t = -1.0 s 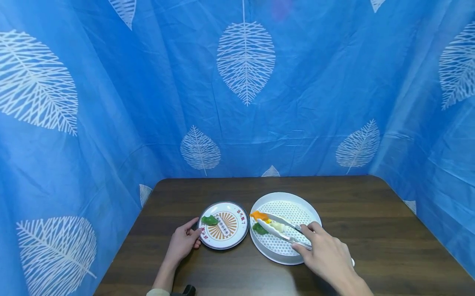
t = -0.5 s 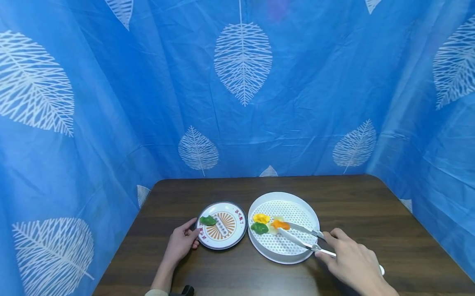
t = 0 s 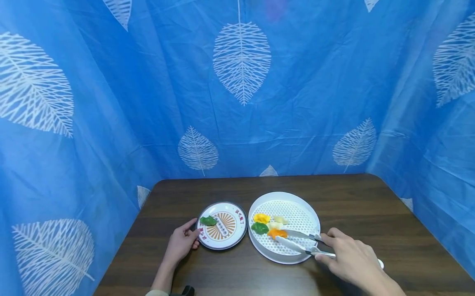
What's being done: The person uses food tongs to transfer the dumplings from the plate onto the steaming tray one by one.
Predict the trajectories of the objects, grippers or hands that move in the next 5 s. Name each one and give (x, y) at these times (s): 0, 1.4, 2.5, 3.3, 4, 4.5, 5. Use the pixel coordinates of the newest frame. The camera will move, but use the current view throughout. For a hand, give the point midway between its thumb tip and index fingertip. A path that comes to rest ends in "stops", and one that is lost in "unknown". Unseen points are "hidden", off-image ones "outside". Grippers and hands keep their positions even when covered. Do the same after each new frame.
metal food tongs: (323, 248) (271, 237) (239, 229) (250, 231) (285, 234) (320, 236) (332, 239)
green dumpling: (208, 220) (208, 220) (208, 220) (215, 219) (246, 218) (276, 219) (286, 228)
right hand: (320, 249) (270, 237) (235, 231) (246, 231) (283, 235) (316, 236) (328, 241)

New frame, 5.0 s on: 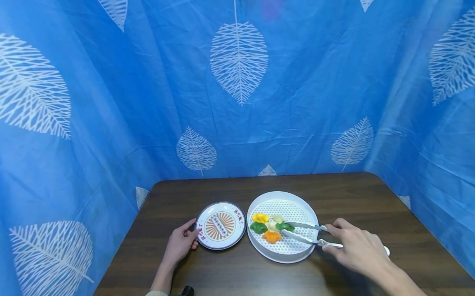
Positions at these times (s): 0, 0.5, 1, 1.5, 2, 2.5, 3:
metal food tongs: (330, 238) (331, 236) (325, 239) (280, 253) (252, 258) (237, 253) (237, 251)
right hand: (326, 240) (327, 239) (322, 239) (282, 253) (251, 259) (236, 250) (238, 253)

